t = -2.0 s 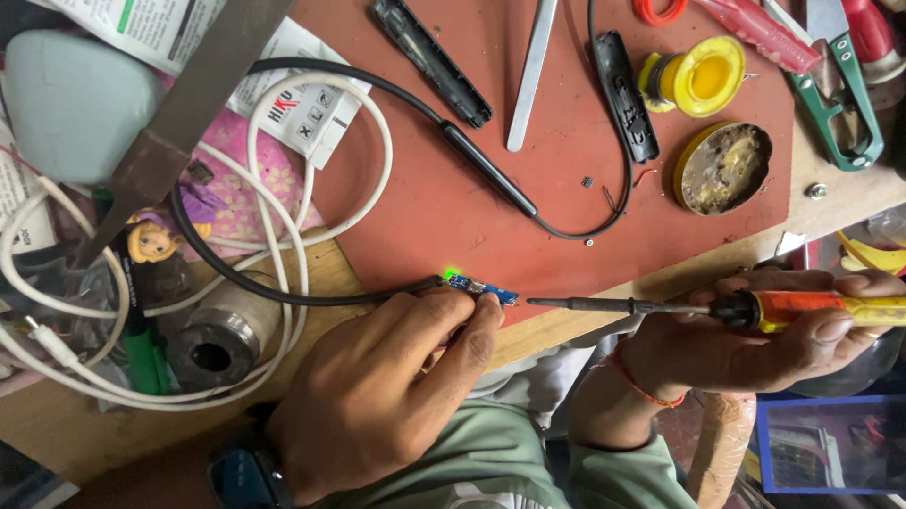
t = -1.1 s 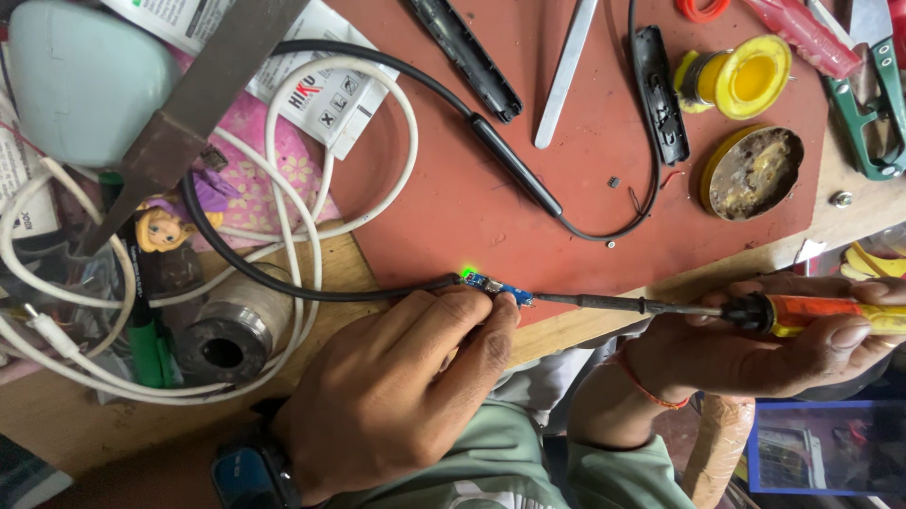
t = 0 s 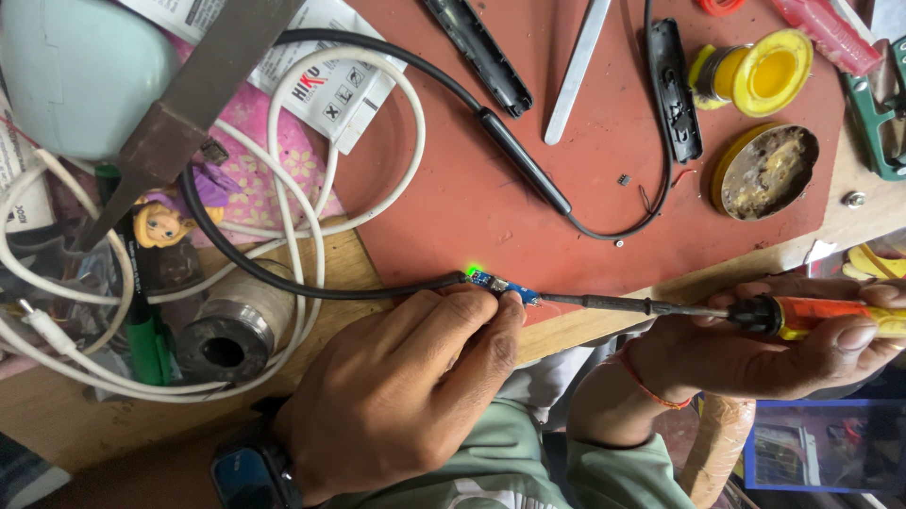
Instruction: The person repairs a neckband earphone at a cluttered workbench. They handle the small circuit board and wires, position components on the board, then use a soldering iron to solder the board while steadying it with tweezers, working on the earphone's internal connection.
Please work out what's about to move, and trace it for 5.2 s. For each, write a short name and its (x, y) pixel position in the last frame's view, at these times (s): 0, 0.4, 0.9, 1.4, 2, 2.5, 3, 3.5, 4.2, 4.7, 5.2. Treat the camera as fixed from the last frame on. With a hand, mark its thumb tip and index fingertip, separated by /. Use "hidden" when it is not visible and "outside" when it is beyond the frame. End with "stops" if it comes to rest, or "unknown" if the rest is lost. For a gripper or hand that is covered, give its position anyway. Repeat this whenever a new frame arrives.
orange-handled soldering iron: (756, 315) (765, 312) (755, 312) (754, 311) (754, 310) (756, 313) (753, 312) (760, 311) outside outside (804, 312)
left hand: (503, 337)/(499, 301) (503, 339)/(500, 300) (501, 341)/(500, 303) (503, 339)/(501, 300) (503, 341)/(504, 302) (503, 342)/(504, 303) (505, 341)/(502, 303) (507, 342)/(503, 303) (489, 320)/(503, 297) (496, 329)/(513, 296) (503, 336)/(507, 295)
right hand: (865, 334)/(849, 279) (838, 353)/(882, 295) (848, 337)/(884, 272) (847, 337)/(905, 277) (837, 344)/(881, 286) (841, 347)/(887, 290) (843, 339)/(889, 277) (800, 353)/(861, 322) outside outside (842, 317)/outside

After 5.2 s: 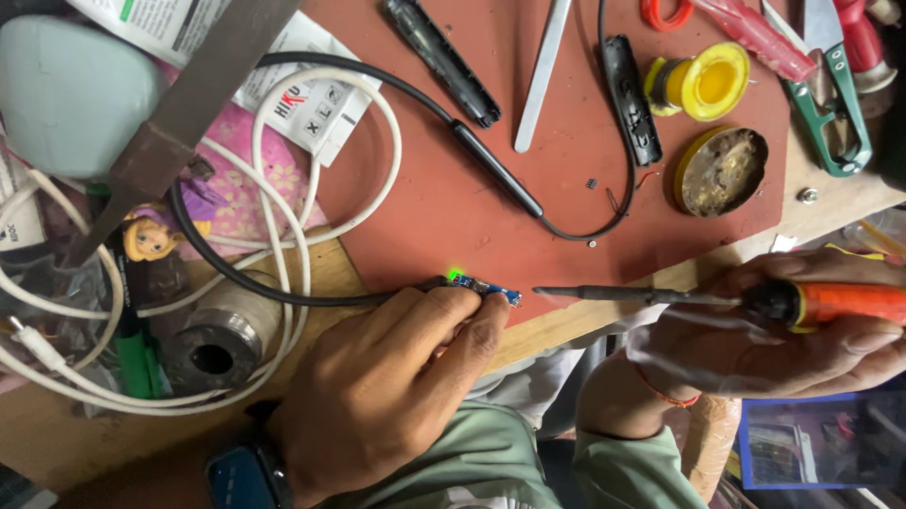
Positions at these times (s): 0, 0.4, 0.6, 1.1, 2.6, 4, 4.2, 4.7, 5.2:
orange-handled soldering iron: (769, 303) (748, 308) (746, 306) (758, 307) outside hidden hidden hidden hidden
small blue circuit board: (486, 288) (487, 289) (485, 288) (485, 289) (504, 308) stops
steel tweezers: (544, 68) (544, 68) (544, 68) (544, 68) (544, 68) (426, 264) (433, 295) (437, 312) (435, 312)
left hand: (485, 336)/(487, 296) (487, 336)/(486, 300) (483, 343)/(486, 301) (487, 341)/(484, 304) (465, 300)/(467, 267) (474, 291)/(441, 255) (478, 315)/(451, 279) (478, 327)/(459, 283) (479, 325)/(461, 283)
right hand: (804, 306)/(868, 325) (859, 328)/(837, 279) (856, 328)/(806, 281) (865, 329)/(800, 280) (900, 431)/outside (835, 465)/(823, 435) (821, 463)/(814, 442) (820, 463)/(811, 443) (818, 456)/(815, 444)

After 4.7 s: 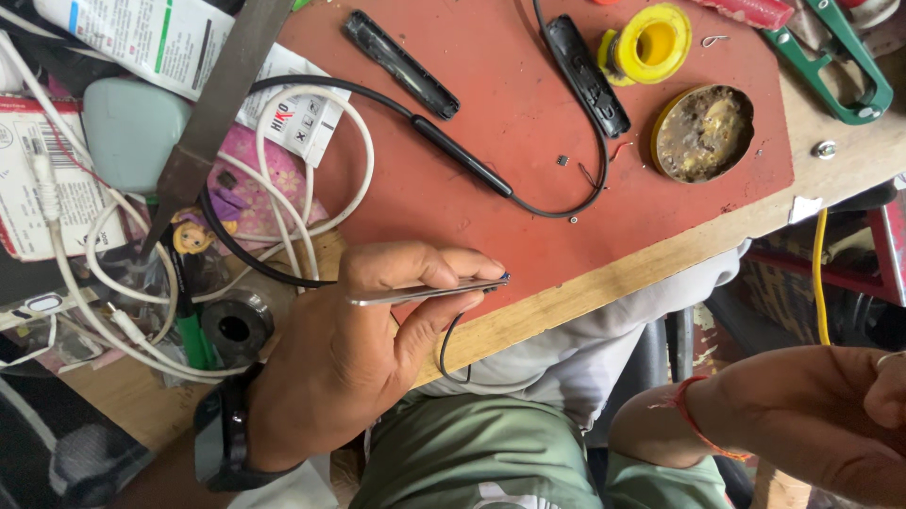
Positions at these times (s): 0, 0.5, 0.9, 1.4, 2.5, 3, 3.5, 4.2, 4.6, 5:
orange-handled soldering iron: hidden hidden (865, 322) (783, 310) (744, 299) (751, 301) (742, 301) (745, 305) (747, 311) (784, 308)
steel tweezers: (428, 291) (424, 290) (425, 294) (421, 295) (423, 301) (424, 301) (420, 304) (413, 298) (413, 297) (403, 293)
left hand: (471, 306)/(438, 261) (470, 303)/(436, 260) (471, 301)/(438, 261) (467, 302)/(434, 258) (468, 302)/(434, 265) (471, 301)/(436, 264) (467, 301)/(434, 263) (461, 301)/(428, 259) (465, 295)/(433, 257) (463, 297)/(423, 250)
right hand: outside outside outside/(897, 368) (888, 339)/(819, 279) (842, 344)/(772, 278) (824, 339)/(805, 282) (817, 341)/(775, 280) (823, 347)/(791, 284) (824, 352)/(799, 292) (835, 347)/(829, 294)

